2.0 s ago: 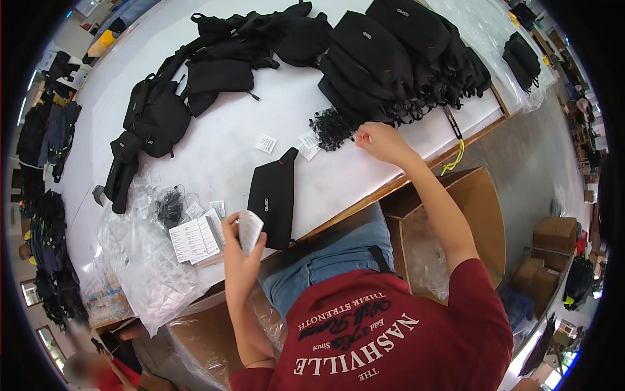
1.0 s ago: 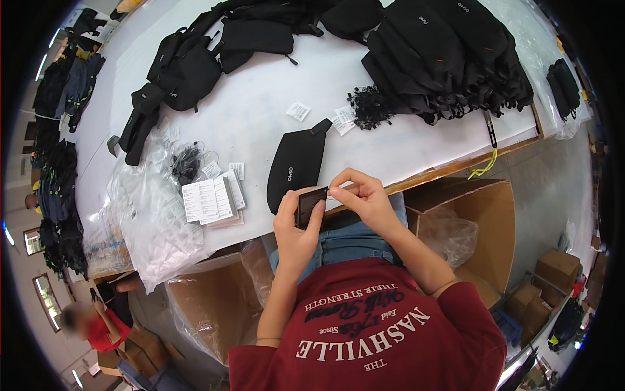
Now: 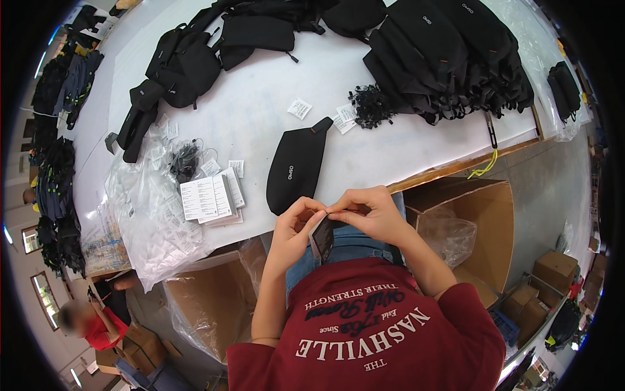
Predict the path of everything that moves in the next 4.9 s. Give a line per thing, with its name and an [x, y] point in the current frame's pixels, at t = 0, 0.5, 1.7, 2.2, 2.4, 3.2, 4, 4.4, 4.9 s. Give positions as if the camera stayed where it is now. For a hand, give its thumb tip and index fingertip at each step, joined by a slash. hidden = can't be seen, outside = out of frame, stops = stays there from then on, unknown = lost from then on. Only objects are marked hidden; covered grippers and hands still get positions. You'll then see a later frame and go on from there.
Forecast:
black and white folded hang tag: [321, 238] [331, 214] hidden [350, 210] [343, 217] [345, 207] [344, 207] [346, 207] hidden
thin black tag string: [327, 209] [328, 197] hidden [350, 201] [343, 204] [347, 211] [349, 211] hidden hidden
left hand: [322, 212]/[324, 211] [306, 190]/[287, 163] [329, 218]/[328, 212] [310, 214]/[310, 210] [328, 215]/[328, 212] [342, 217]/[339, 216] [344, 220]/[341, 219] [347, 223]/[341, 219] [361, 252]/[355, 247]
right hand: [334, 216]/[334, 213] [338, 215]/[342, 217] [345, 216]/[342, 210] [363, 196]/[366, 191] [359, 199]/[361, 196] [350, 208]/[355, 209] [352, 207]/[357, 211] [350, 216]/[356, 218] [310, 209]/[304, 176]

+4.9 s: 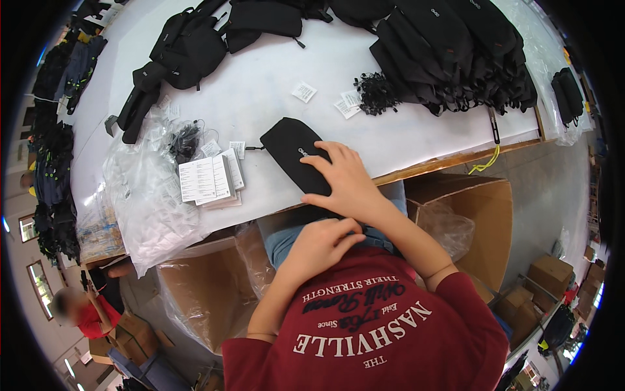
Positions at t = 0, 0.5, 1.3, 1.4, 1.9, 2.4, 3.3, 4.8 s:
black zip pouch: [301, 156] [315, 174] [316, 189] [315, 186] [317, 189] [313, 182] [306, 177] [299, 170]
left hand: [361, 238]/[355, 233] [309, 200]/[312, 178] [305, 215]/[310, 205] [305, 214]/[309, 202] [316, 209]/[328, 200] [314, 203]/[327, 192] [309, 194]/[295, 190] [297, 187]/[295, 179]
right hand: [310, 193]/[306, 159] [346, 195]/[328, 164] [342, 194]/[319, 177] [337, 178]/[315, 169] [378, 143]/[362, 143] [356, 226]/[355, 208] [399, 133]/[379, 135] [323, 191]/[324, 173]

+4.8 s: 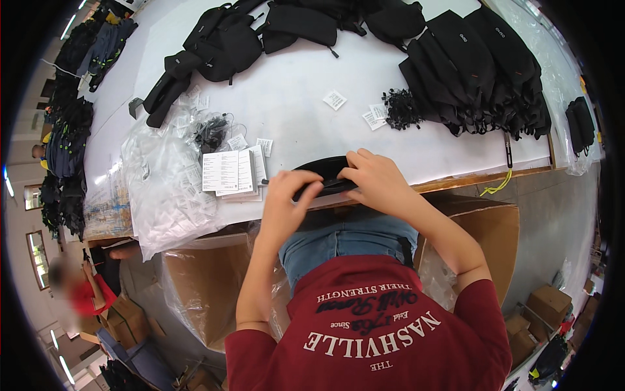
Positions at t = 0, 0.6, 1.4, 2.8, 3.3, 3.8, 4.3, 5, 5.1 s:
black zip pouch: [322, 174] [312, 175] [306, 166] [353, 194] [359, 201] [362, 203] [358, 197] [334, 174] [347, 191]
left hand: [318, 190]/[317, 182] [264, 144]/[253, 141] [288, 180]/[299, 160] [349, 201]/[347, 185] [355, 209]/[355, 190] [354, 204]/[355, 190] [353, 198]/[360, 187] [326, 168]/[336, 160] [341, 192]/[347, 180]
right hand: [343, 196]/[345, 180] [347, 185]/[347, 173] [342, 188]/[351, 178] [389, 175]/[393, 167] [394, 194]/[399, 188] [394, 193]/[399, 187] [392, 176]/[395, 171] [355, 232]/[355, 223] [382, 177]/[385, 168]

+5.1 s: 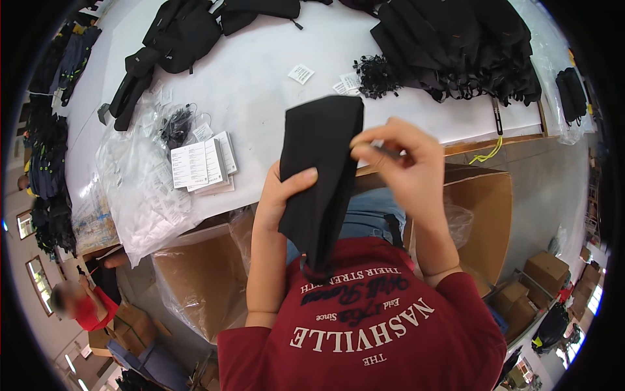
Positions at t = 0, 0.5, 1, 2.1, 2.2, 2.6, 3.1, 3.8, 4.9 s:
black zip pouch: [318, 171] [307, 160] [291, 154] [350, 123] [409, 25] outside stops
black and white folded hang tag: [195, 163] [195, 163] [195, 163] [195, 163] [195, 163] [195, 163] [194, 166] [204, 156] [273, 166]
left hand: [312, 172]/[320, 158] [299, 147]/[311, 143] [282, 142]/[291, 133] [244, 159]/[238, 133] [211, 157]/[196, 136] [196, 172]/[166, 172] [186, 176]/[170, 177] [200, 171]/[186, 165] [282, 166]/[278, 153]
right hand: [356, 152]/[358, 142] [326, 225]/[325, 217] [332, 211]/[327, 188] [403, 121]/[403, 101] [461, 64]/[466, 46] [497, 15]/[510, 6] [404, 92]/[408, 90] [397, 47]/[400, 49] [336, 131]/[340, 124]

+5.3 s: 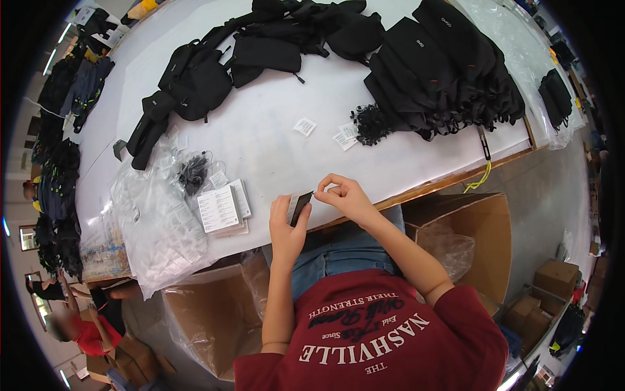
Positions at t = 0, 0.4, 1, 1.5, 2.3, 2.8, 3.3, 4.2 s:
black and white folded hang tag: [301, 208] [303, 206] [307, 226] [317, 255] [325, 212] [326, 219] [328, 248] [364, 184]
thin black tag string: [314, 193] [315, 191] [326, 216] [333, 245] [320, 183] [323, 191] hidden hidden
black zip pouch: [203, 86] [203, 86] [203, 86] [203, 86] [203, 84] [219, 81] [329, 150] [310, 171]
black zip pouch: hidden hidden hidden hidden hidden [202, 76] [310, 178] [283, 174]
left hand: [308, 207]/[297, 200] [311, 205]/[303, 200] [318, 223]/[313, 214] [321, 244]/[325, 241] [206, 98]/[189, 104] [223, 100]/[210, 109] [317, 137]/[315, 115] [338, 211]/[334, 203]
right hand: [316, 197]/[321, 196] [317, 194]/[321, 194] [325, 220]/[333, 215] [337, 245]/[342, 238] [327, 182]/[325, 190] [329, 192]/[331, 200] [342, 242]/[344, 251] [361, 201]/[361, 200]

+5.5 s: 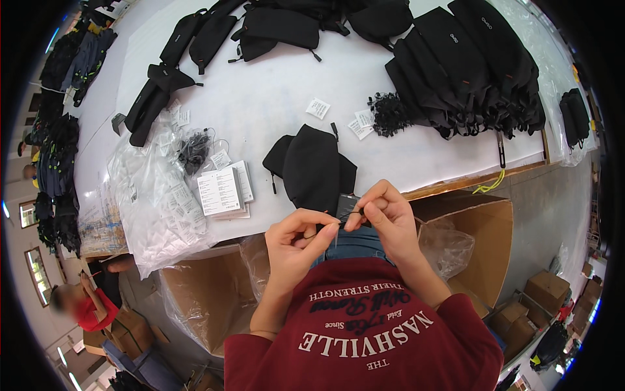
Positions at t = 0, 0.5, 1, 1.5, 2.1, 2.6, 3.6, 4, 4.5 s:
black and white folded hang tag: [347, 208] [346, 207] [346, 207] [354, 215] [368, 249] [393, 260] [398, 263] [399, 280] [391, 279]
black zip pouch: [312, 171] [312, 170] [312, 171] [310, 171] [332, 190] [332, 203] [321, 202] [313, 216] [314, 262]
left hand: [333, 226]/[331, 219] [338, 224]/[334, 224] [337, 224]/[332, 223] [340, 238]/[335, 236] [315, 214]/[331, 196] [312, 216]/[320, 212] [310, 225]/[325, 209] [308, 234]/[315, 224] [307, 285]/[299, 272]
right hand: [367, 209]/[360, 200] [350, 221]/[353, 195] [350, 218]/[359, 195] [372, 176]/[367, 170] [342, 206]/[350, 209] [367, 217]/[370, 213] [371, 215]/[375, 211] [365, 255]/[359, 225] [388, 299]/[360, 245]

